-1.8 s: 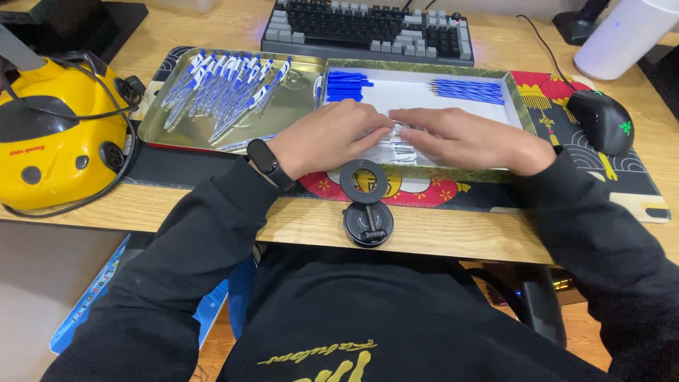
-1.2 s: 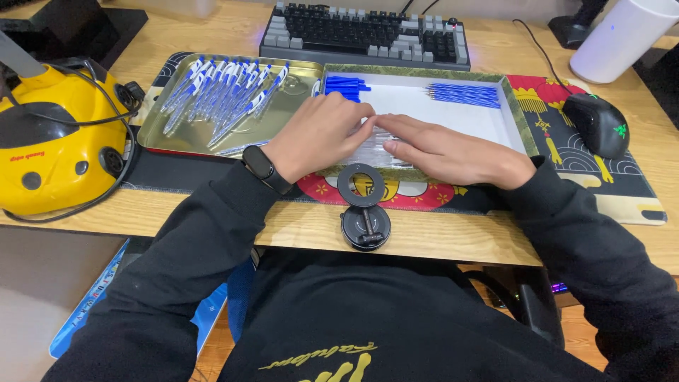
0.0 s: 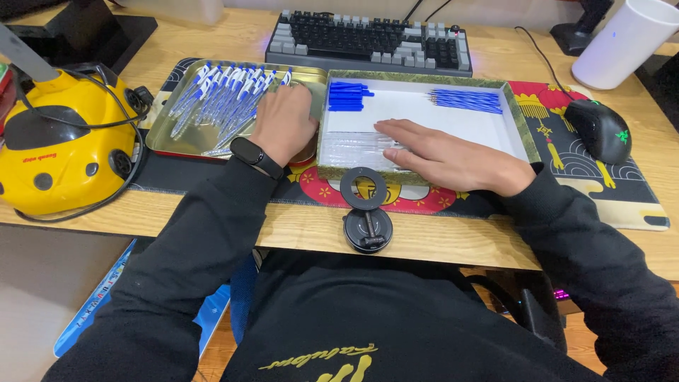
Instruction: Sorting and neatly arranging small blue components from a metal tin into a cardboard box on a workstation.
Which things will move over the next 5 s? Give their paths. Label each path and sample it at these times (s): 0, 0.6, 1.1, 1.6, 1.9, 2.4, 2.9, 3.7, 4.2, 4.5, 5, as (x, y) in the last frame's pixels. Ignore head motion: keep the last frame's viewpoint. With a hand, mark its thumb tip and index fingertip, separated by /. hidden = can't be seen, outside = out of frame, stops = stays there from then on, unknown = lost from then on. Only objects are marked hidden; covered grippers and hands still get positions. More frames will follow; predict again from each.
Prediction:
clear pen with white and blue clip: hidden (312, 97) (347, 88) (382, 108) (379, 108) (375, 104) (380, 100) (385, 100) (390, 92) (389, 90) (382, 92)
blue plastic pen plunger: hidden hidden (362, 78) (411, 95) (409, 94) (405, 88) (401, 91) (416, 99) (427, 84) (427, 77) (432, 72)
left hand: (307, 116)/(300, 115) (306, 112)/(298, 112) (349, 95)/(344, 106) (380, 112)/(398, 98) (382, 111)/(400, 96) (379, 110)/(392, 96) (374, 112)/(385, 97) (383, 105)/(394, 94) (373, 102)/(410, 76) (374, 99)/(401, 74) (386, 102)/(398, 79)
right hand: (383, 149)/(375, 129) (386, 147)/(373, 129) (398, 131)/(378, 120) (389, 130)/(392, 165) (391, 125)/(395, 158) (383, 130)/(390, 161) (374, 136)/(383, 162) (417, 77)/(410, 127) (431, 61)/(428, 107) (443, 59)/(432, 90) (449, 54)/(439, 83)

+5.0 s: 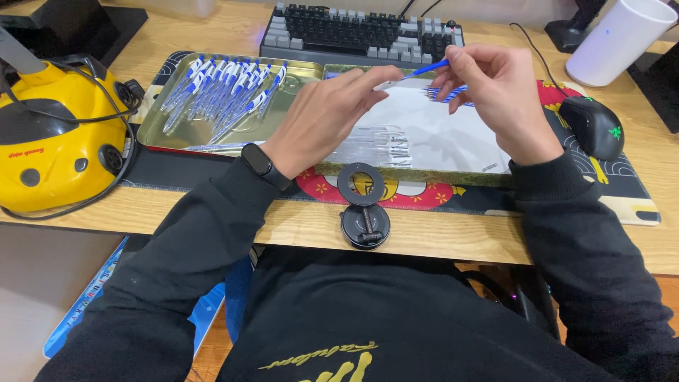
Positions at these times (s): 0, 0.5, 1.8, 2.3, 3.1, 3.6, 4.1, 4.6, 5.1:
clear pen with white and blue clip: (382, 86) (385, 86) hidden hidden (380, 95) (378, 92) (375, 85) (371, 78) (368, 70)
blue plastic pen plunger: (431, 67) (408, 80) hidden hidden hidden hidden hidden hidden hidden
thin blue ink refill: (401, 79) hidden (412, 80) (411, 82) (399, 90) (433, 92) (383, 125) (421, 91) (458, 116)
left hand: (384, 97)/(397, 74) (373, 90)/(398, 71) (376, 91)/(400, 78) (363, 94)/(397, 76) (366, 99)/(385, 86) (371, 96)/(385, 81) (374, 96)/(384, 81) (370, 92)/(382, 74) (361, 81)/(376, 55)
right hand: (448, 48)/(438, 78) (416, 80)/(411, 82) (350, 99)/(344, 95) (348, 95)/(337, 93) (410, 92)/(403, 94) (459, 92)/(456, 96) (413, 135)/(406, 132) (458, 97)/(453, 98) (485, 108)/(488, 98)

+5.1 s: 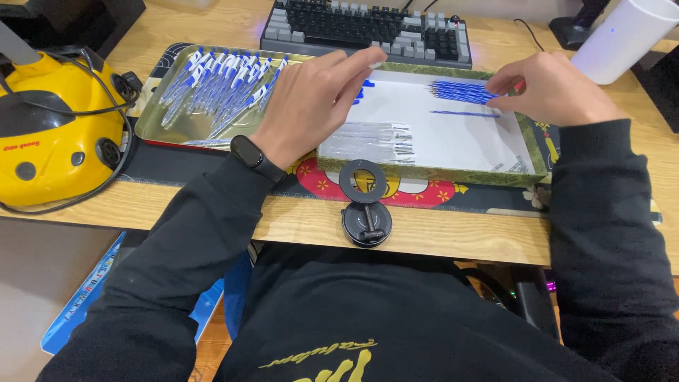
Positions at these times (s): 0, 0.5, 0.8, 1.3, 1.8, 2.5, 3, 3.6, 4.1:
clear pen with white and blue clip: (373, 65) (378, 71) (377, 73) (378, 75) hidden hidden (368, 101) (362, 80) (365, 80)
thin blue ink refill: (463, 114) (467, 102) (464, 98) (466, 99) (467, 99) (465, 99) hidden hidden hidden
left hand: (365, 76)/(382, 49) (367, 80)/(384, 60) (368, 80)/(383, 60) (367, 82)/(384, 64) (371, 84)/(386, 67) (370, 84)/(385, 68) (382, 106)/(381, 96) (396, 94)/(400, 95) (395, 93)/(398, 101)
right hand: (490, 105)/(493, 95) (458, 136)/(462, 114) (456, 128)/(463, 125) (445, 126)/(459, 95) (444, 128)/(461, 93) (449, 115)/(463, 89) (408, 118)/(396, 116) (398, 118)/(398, 131) (408, 122)/(402, 138)

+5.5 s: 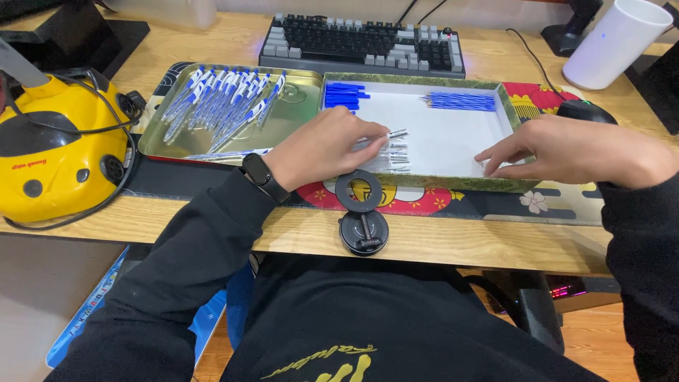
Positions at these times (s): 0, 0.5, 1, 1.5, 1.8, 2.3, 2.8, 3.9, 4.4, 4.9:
clear pen with white and blue clip: (373, 139) (369, 135) (371, 138) (362, 141) (354, 135) stops
clear pen with white and blue clip: (272, 99) (272, 99) (272, 99) (272, 99) hidden hidden hidden (278, 81) (294, 107) (296, 79)
blue plastic pen plunger: hidden hidden hidden hidden hidden hidden hidden hidden (317, 88) (317, 70)
left hand: (386, 144)/(385, 147) (381, 138)/(386, 130) (377, 138)/(364, 152) (370, 116)/(350, 140) (330, 65)/(323, 96) (308, 45)/(299, 91) (310, 44)/(320, 73) (283, 111)/(279, 113) (274, 112)/(278, 111) (274, 102)/(280, 100)
right hand: (500, 175)/(490, 182) (435, 128)/(436, 134) (392, 142)/(376, 132) (382, 153)/(365, 139) (384, 151)/(366, 137) (356, 155)/(343, 142) (331, 146)/(320, 143) (386, 105)/(358, 128) (390, 109)/(365, 133) (392, 111)/(365, 135)

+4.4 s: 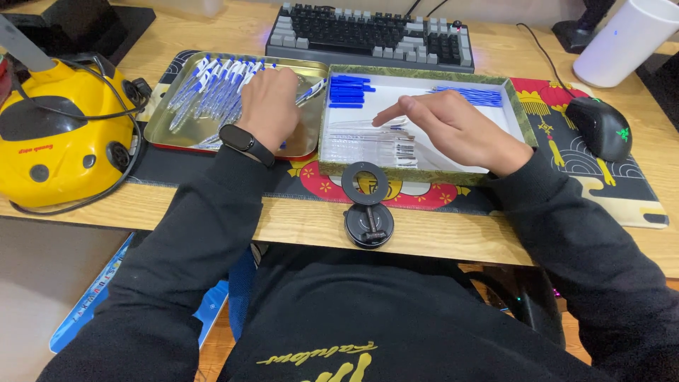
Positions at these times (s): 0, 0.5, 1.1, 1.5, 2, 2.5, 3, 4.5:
clear pen with white and blue clip: (301, 99) (304, 69) (390, 95) (388, 98) (389, 93) (379, 93) (378, 96) (399, 90)
blue plastic pen plunger: (325, 80) (325, 61) (433, 85) (432, 87) (422, 82) (414, 70) (409, 74) hidden
left hand: (281, 103)/(285, 102) (281, 93)/(287, 91) (373, 105)/(397, 93) (382, 104)/(385, 108) (377, 100)/(396, 89) (379, 99)/(398, 80) (378, 103)/(395, 84) (385, 95)/(420, 68)
right hand: (402, 101)/(375, 125) (404, 102)/(374, 127) (420, 90)/(389, 122) (411, 99)/(396, 140) (404, 110)/(396, 142) (404, 106)/(401, 140) (392, 115)/(398, 146) (421, 72)/(430, 113)

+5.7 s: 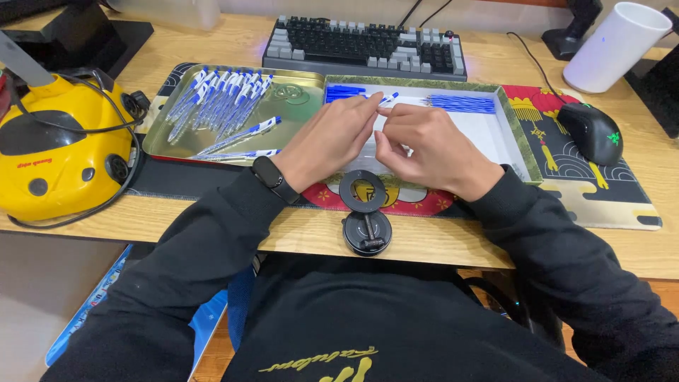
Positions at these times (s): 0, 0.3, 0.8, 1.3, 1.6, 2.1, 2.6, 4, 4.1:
clear pen with white and blue clip: (377, 102) (378, 104) (385, 103) (388, 96) (385, 96) (387, 93) (387, 90) (358, 101) (356, 101)
blue plastic pen plunger: (396, 94) (394, 97) (414, 98) (419, 84) (421, 78) (391, 120) (366, 127) hidden hidden
left hand: (371, 115)/(385, 105) (365, 120)/(382, 109) (362, 115)/(391, 95) (373, 108)/(405, 78) (373, 102)/(395, 84) (370, 100)/(405, 74) (364, 100)/(399, 76) (355, 106)/(370, 104) (353, 106)/(371, 103)
right hand: (373, 137)/(404, 163) (378, 129)/(404, 162) (414, 79)/(417, 123) (422, 66)/(428, 105) (436, 70)/(432, 79) (402, 118)/(394, 110) (378, 129)/(373, 122) (378, 125)/(370, 111) (379, 125)/(369, 112)

